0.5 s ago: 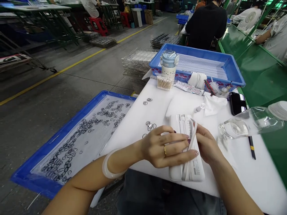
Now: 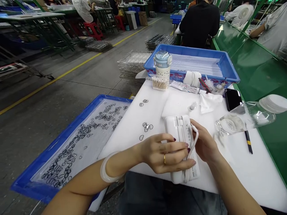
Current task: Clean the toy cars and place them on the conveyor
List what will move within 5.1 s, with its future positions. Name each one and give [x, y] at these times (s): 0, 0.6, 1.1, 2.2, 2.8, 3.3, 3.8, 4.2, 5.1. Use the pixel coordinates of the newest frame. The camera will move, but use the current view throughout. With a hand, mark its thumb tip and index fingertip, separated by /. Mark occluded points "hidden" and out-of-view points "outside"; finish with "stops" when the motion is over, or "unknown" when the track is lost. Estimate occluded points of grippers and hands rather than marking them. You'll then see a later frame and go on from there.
white power bank with built-in cable: [182, 149] [182, 150] [182, 150] [182, 150] [182, 150] [182, 150] [182, 140] [179, 142] [172, 116]
left hand: [187, 163]/[191, 165] [185, 167]/[188, 168] [187, 167]/[188, 170] [185, 177]/[186, 173] [183, 170]/[183, 167] [181, 167]/[177, 166] [169, 133]/[172, 142] [170, 137]/[173, 135] [163, 118]/[163, 114]
right hand: [189, 129]/[180, 123] [189, 131]/[179, 125] [189, 132]/[179, 125] [190, 130]/[181, 127] [190, 130]/[180, 127] [190, 130]/[180, 127] [200, 131]/[198, 125] [200, 130]/[192, 121] [200, 122]/[199, 135]

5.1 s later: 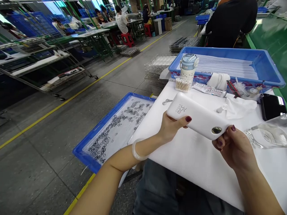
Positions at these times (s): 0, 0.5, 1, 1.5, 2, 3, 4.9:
white power bank with built-in cable: [197, 116] [176, 96] [199, 116] [198, 110] [194, 108] [213, 143] [212, 140]
left hand: [191, 117]/[188, 114] [175, 100]/[172, 97] [193, 129]/[185, 118] [189, 117]/[188, 111] [188, 114]/[185, 105] [196, 144]/[194, 151] [198, 137]/[193, 145]
right hand: [229, 126]/[226, 140] [223, 129]/[212, 135] [215, 133]/[203, 137] [215, 133]/[202, 136] [216, 133]/[202, 136] [223, 134]/[199, 128] unknown

